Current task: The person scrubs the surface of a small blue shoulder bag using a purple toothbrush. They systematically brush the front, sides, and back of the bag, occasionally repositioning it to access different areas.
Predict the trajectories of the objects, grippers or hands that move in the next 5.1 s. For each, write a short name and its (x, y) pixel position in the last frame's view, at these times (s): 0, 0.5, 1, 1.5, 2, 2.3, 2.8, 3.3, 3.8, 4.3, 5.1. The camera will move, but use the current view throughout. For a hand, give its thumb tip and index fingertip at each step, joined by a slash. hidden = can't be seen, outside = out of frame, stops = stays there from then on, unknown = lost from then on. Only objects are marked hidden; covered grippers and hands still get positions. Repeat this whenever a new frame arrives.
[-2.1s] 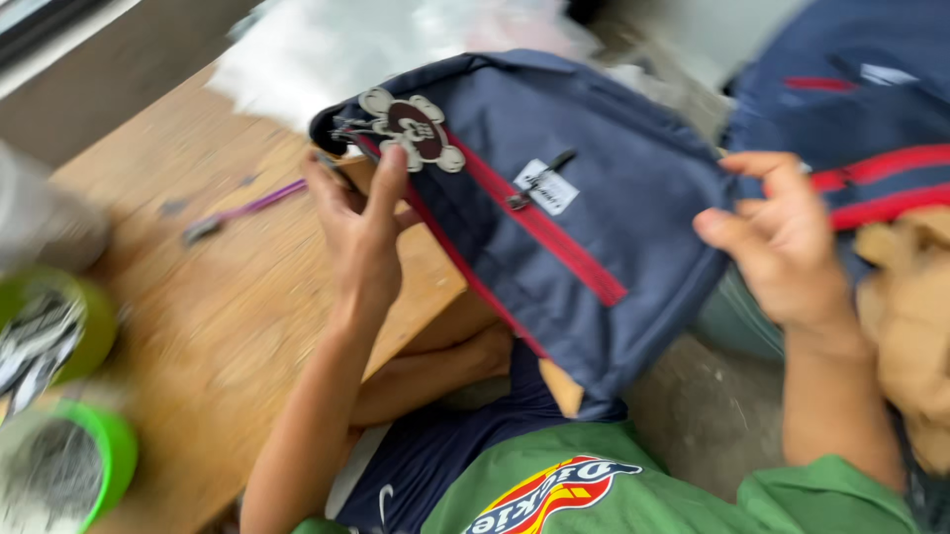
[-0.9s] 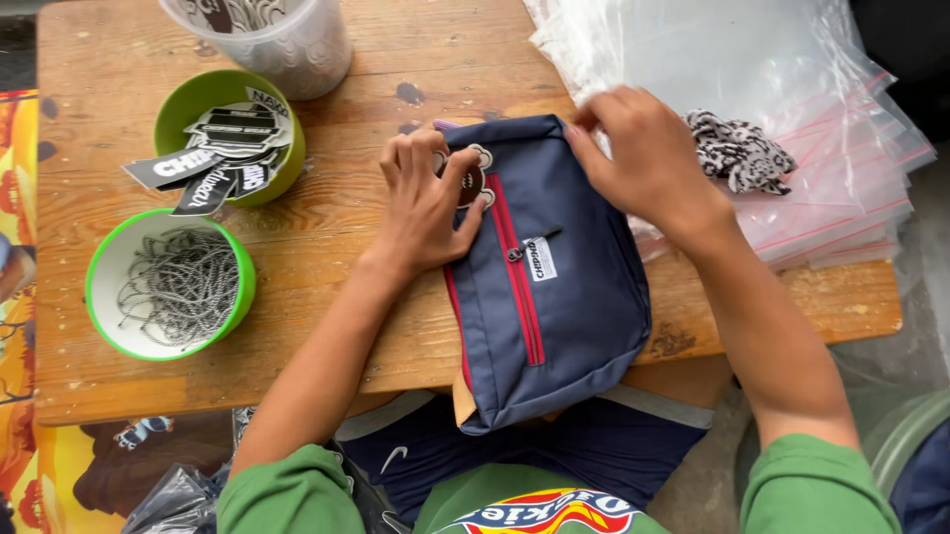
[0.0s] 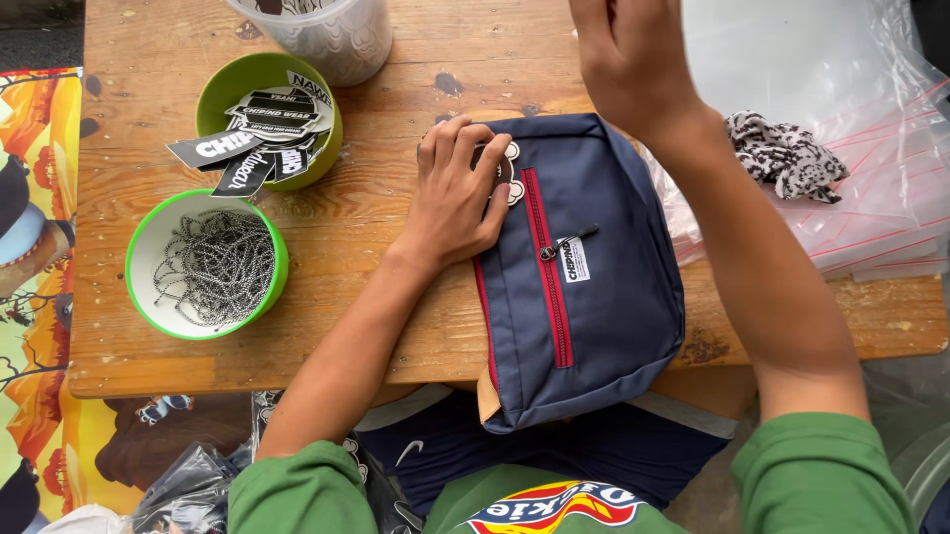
navy blue shoulder bag with red zippers: (579, 274) (572, 268) (574, 278) (570, 275) (568, 273) (570, 273) (572, 271) (576, 273) (574, 275) (570, 283) (550, 280)
purple toothbrush: hidden (592, 126) (576, 132) (544, 152) (560, 160) (633, 126) (654, 126) (658, 143) (675, 151) (697, 148) (674, 145)
left hand: (507, 187)/(508, 143) (493, 192)/(497, 131) (506, 193)/(490, 135) (504, 180)/(481, 110) (502, 185)/(501, 125) (512, 185)/(504, 128) (535, 187)/(546, 134) (560, 180)/(561, 151) (561, 187)/(565, 139) (619, 214)/(615, 189) (588, 215)/(611, 149)
right hand: outside/(624, 21) (598, 147)/(591, 131) (585, 146)/(585, 123) (564, 159)/(547, 147) (578, 166)/(566, 163) (643, 134)/(629, 123) (649, 132)/(629, 117) (648, 154)/(639, 142) (670, 153)/(659, 157) (681, 159)/(677, 155) (634, 189)/(667, 150)

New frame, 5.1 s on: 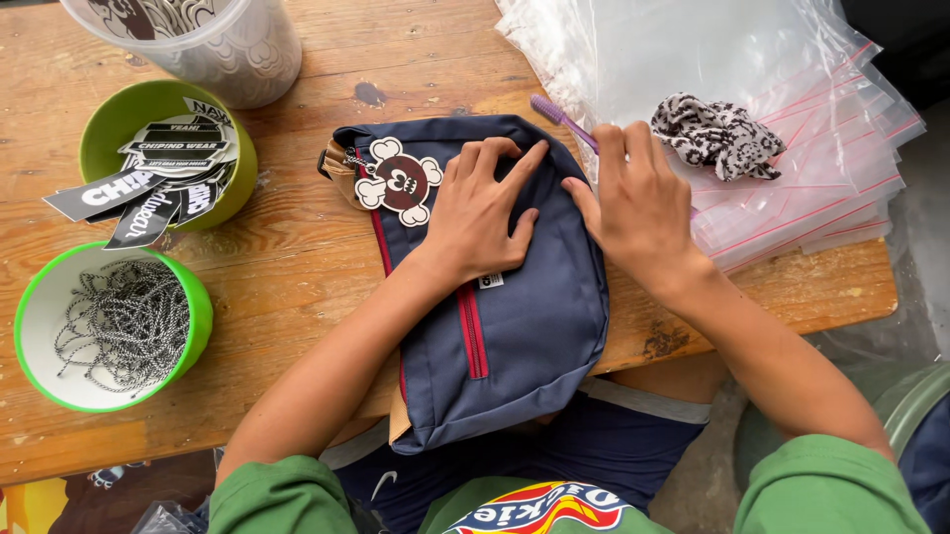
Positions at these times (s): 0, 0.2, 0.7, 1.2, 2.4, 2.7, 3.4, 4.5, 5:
navy blue shoulder bag with red zippers: (497, 289) (495, 285) (493, 284) (496, 287) (492, 305) (493, 306) (499, 233) (498, 242) (498, 241)
purple toothbrush: (591, 142) (604, 192) (575, 160) (631, 254) (668, 330) (648, 354) (643, 324) (582, 337) (627, 304)
left hand: (529, 217)/(542, 146) (531, 221)/(544, 142) (531, 222)/(546, 138) (531, 224)/(548, 148) (565, 268)/(594, 210) (564, 268)/(593, 209) (529, 311)/(517, 301) (535, 405)/(519, 291) (533, 416)/(521, 292)
right hand: (572, 185)/(598, 142) (617, 207)/(618, 200) (601, 167)/(595, 174) (654, 277)/(648, 274) (685, 351)/(674, 334) (666, 365)/(663, 360) (660, 330)/(652, 322) (624, 341)/(593, 332) (693, 318)/(640, 300)

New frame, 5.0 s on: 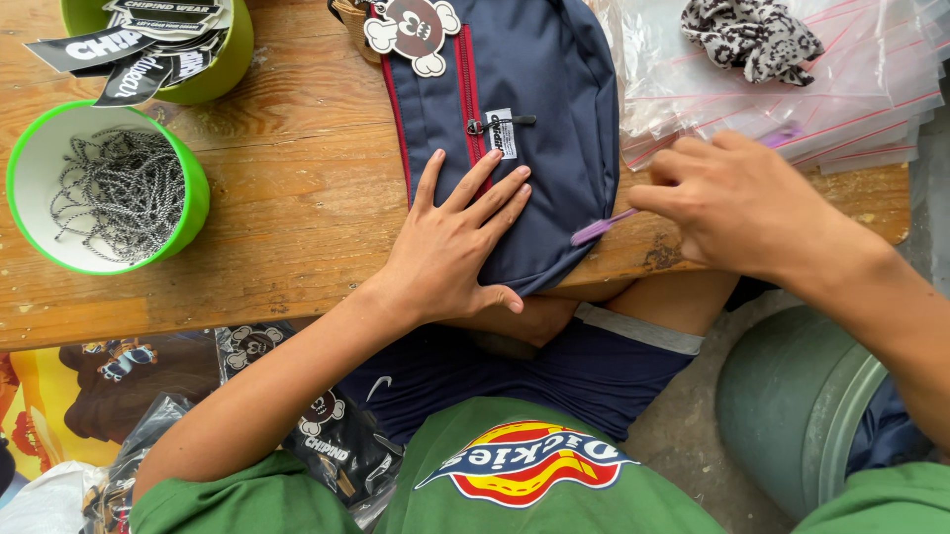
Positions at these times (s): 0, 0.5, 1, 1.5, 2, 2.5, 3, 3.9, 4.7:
navy blue shoulder bag with red zippers: (508, 131) (506, 131) (497, 133) (497, 138) (501, 133) (508, 109) (509, 117) (509, 143) (522, 126)
purple toothbrush: (635, 211) (622, 221) (638, 213) (497, 271) (641, 229) (661, 212) (693, 142) (658, 164) (647, 158)
left hand: (530, 314)/(527, 188) (526, 314)/(527, 190) (464, 293)/(475, 213) (454, 304)/(478, 209) (456, 303)/(482, 210) (567, 219)/(610, 150) (566, 220)/(605, 145) (580, 208)/(606, 152) (582, 140)/(590, 146)
right hand: (701, 227)/(648, 206) (682, 240)/(629, 213) (686, 214)/(669, 213) (519, 268)/(515, 272) (666, 227)/(666, 229) (682, 216)/(677, 214) (714, 147)/(706, 142) (667, 172)/(662, 165) (637, 177)/(651, 157)

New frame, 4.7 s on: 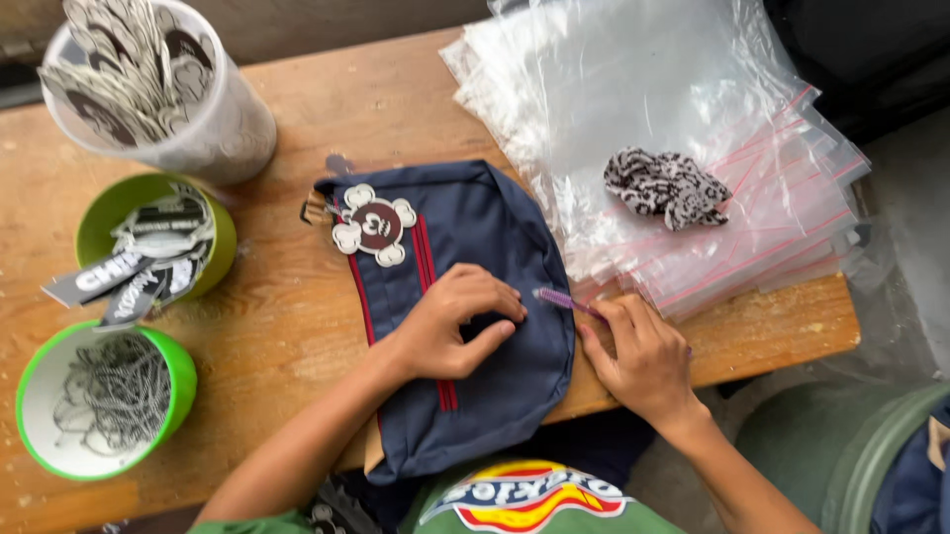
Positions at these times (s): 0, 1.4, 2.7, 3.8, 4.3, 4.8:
purple toothbrush: (588, 309) (610, 310) (588, 336) (589, 295) (629, 387) (580, 255)
left hand: (513, 324)/(523, 325) (540, 333)/(571, 319) (532, 307)/(543, 314) (536, 315)/(546, 318) (537, 321)/(560, 294) (531, 317)/(548, 260)
right hand: (581, 326)/(592, 307) (602, 315)/(609, 308) (590, 351)/(580, 328) (593, 304)/(579, 287) (639, 402)/(623, 384) (582, 260)/(575, 255)

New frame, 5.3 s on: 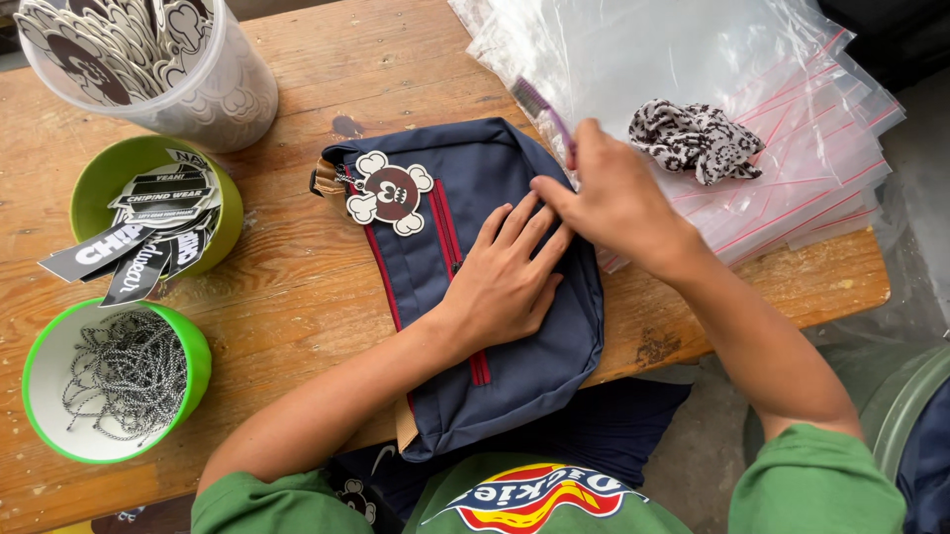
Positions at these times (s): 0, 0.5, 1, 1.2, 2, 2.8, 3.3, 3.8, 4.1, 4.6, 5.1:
purple toothbrush: (567, 144) (567, 115) (584, 100) (574, 99) (530, 74) (547, 73) (548, 80) (547, 86) (549, 84) (556, 73) (568, 85)
right hand: (540, 185)/(574, 168) (543, 176)/(573, 146) (547, 158)/(582, 133) (542, 166)/(574, 141) (514, 133)/(532, 109) (521, 122)/(546, 106) (530, 110)/(540, 104) (529, 111)/(539, 107) (532, 108)/(546, 112) (524, 126)/(557, 105) (527, 120)/(561, 98)

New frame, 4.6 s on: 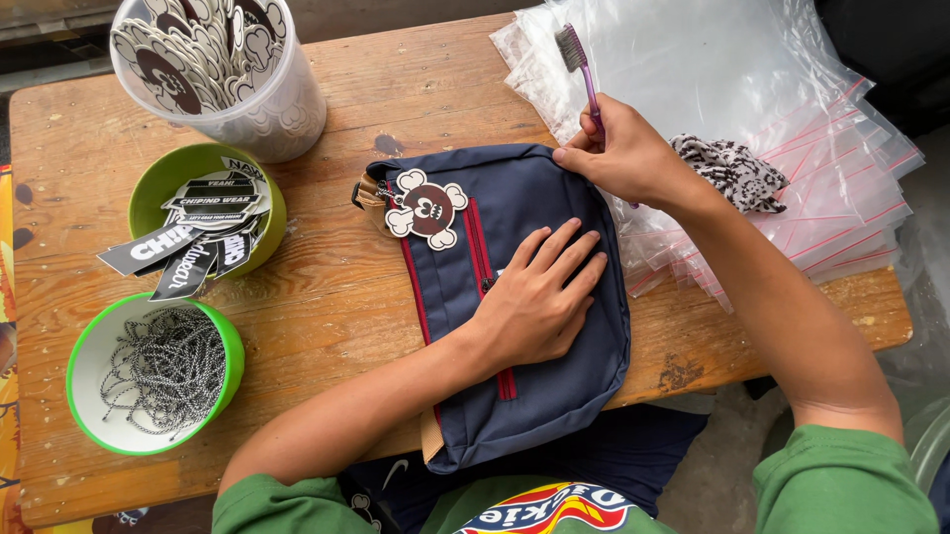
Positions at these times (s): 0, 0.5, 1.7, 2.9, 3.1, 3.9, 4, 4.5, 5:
purple toothbrush: (594, 107) (602, 118) (603, 103) (600, 149) (590, 148) (600, 151) (600, 152) (594, 153) (638, 168)
left hand: (588, 296)/(603, 258) (588, 297)/(603, 258) (588, 298)/(605, 259) (585, 301)/(606, 261) (586, 300)/(607, 261) (577, 143)/(570, 144) (571, 143)/(569, 147) (570, 147)/(558, 168) (562, 141)/(554, 161)
right hand: (559, 154)/(593, 136) (560, 148)/(594, 130) (569, 127)/(603, 138) (583, 179)/(603, 168) (571, 174)/(583, 171) (590, 157)/(590, 168) (593, 158)/(594, 171) (572, 177)/(591, 174) (639, 165)/(645, 168)

